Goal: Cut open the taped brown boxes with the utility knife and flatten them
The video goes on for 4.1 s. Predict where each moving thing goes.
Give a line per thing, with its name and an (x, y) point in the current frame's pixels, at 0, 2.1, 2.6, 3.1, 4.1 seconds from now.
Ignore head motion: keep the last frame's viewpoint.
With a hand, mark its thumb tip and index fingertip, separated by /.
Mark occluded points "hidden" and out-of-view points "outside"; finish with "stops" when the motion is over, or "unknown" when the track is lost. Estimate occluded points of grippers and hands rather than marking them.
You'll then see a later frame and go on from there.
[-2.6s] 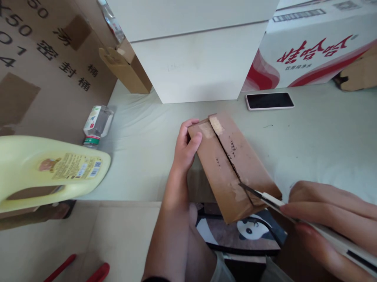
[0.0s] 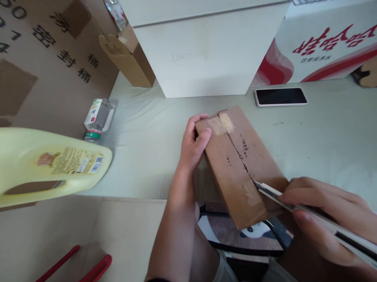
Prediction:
white utility knife: (315, 220) (292, 200) (306, 185) (317, 172) (355, 172)
taped brown cardboard box: (242, 164) (247, 159) (250, 161) (249, 148) (283, 168)
left hand: (211, 128)/(206, 119) (227, 129)/(227, 126) (207, 122)/(204, 124) (210, 130)/(211, 129) (263, 206)/(235, 188)
right hand: (295, 206)/(284, 205) (312, 212)/(295, 212) unknown

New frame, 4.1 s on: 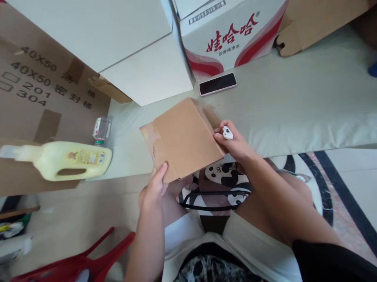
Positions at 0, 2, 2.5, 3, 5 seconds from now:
white utility knife: (226, 132) (230, 143) (232, 142) (228, 148) outside
taped brown cardboard box: (181, 139) (210, 181) (206, 176) (181, 169) outside
right hand: (213, 136)/(219, 131) (219, 156)/(218, 140) (217, 144)/(218, 143) (215, 156)/(216, 153) outside

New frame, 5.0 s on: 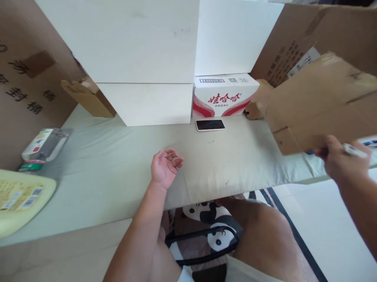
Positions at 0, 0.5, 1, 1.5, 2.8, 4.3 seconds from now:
white utility knife: (354, 150) (230, 142) (82, 108) hidden (204, 186) (178, 204)
taped brown cardboard box: (321, 103) (231, 110) stops
taped brown cardboard box: (91, 99) (91, 99) (91, 99) hidden (173, 176) (156, 151)
left hand: (163, 151)/(171, 152) (131, 155)/(141, 156) (91, 166)/(95, 165) (73, 184)/(72, 184) (114, 166)/(130, 178) unknown
right hand: (319, 128)/(329, 137) (216, 141)/(216, 140) (83, 117)/(83, 116) unknown

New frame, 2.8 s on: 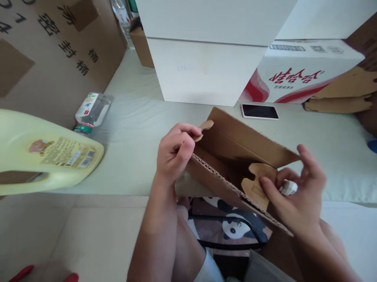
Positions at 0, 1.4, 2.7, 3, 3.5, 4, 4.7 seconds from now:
white utility knife: (287, 187) (281, 210) (298, 236) (292, 237) (290, 203) (289, 173) (255, 161)
taped brown cardboard box: (239, 164) (227, 130) (222, 171) (223, 172) (225, 170) (225, 170) (227, 174)
right hand: (263, 179)/(298, 155) (306, 208)/(276, 169) (266, 212)/(254, 206) (268, 218)/(253, 213) unknown

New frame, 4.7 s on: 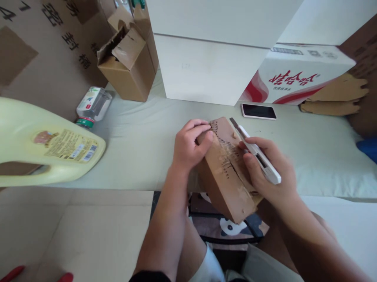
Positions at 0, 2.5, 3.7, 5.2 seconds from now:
white utility knife: (258, 154) (253, 189) hidden (268, 147)
taped brown cardboard box: (230, 168) (237, 151) (241, 148) hidden
left hand: (211, 132)/(212, 132) (211, 135)/(208, 130) (203, 136)/(201, 127) (192, 124)/(192, 125)
right hand: (243, 156)/(242, 145) (239, 185)/(242, 178) (282, 162)/(276, 163) unknown

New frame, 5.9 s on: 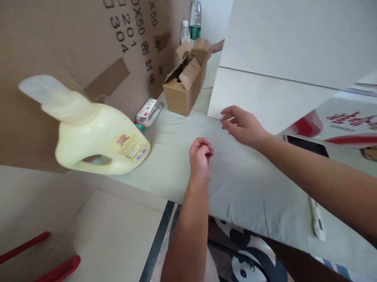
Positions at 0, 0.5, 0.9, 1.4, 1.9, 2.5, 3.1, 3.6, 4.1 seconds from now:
white utility knife: (316, 217) (316, 217) (316, 217) (316, 217) (316, 217) (316, 217) (316, 198) outside outside
taped brown cardboard box: (183, 89) (188, 89) (238, 160) (311, 205) (298, 146) (314, 175) (284, 177) (290, 178) hidden
left hand: (210, 151)/(207, 146) (195, 145)/(193, 144) (179, 145)/(177, 142) (270, 159)/(281, 160) (264, 144)/(264, 151) (278, 149)/(258, 136) (282, 154)/(269, 147) (281, 155)/(269, 148) unknown
right hand: (223, 122)/(222, 115) (188, 88)/(193, 92) (261, 161)/(258, 147) outside/(374, 218) (371, 246)/(336, 203) (344, 236)/(346, 214) (325, 209)/(322, 191) outside (356, 232)/(358, 221)

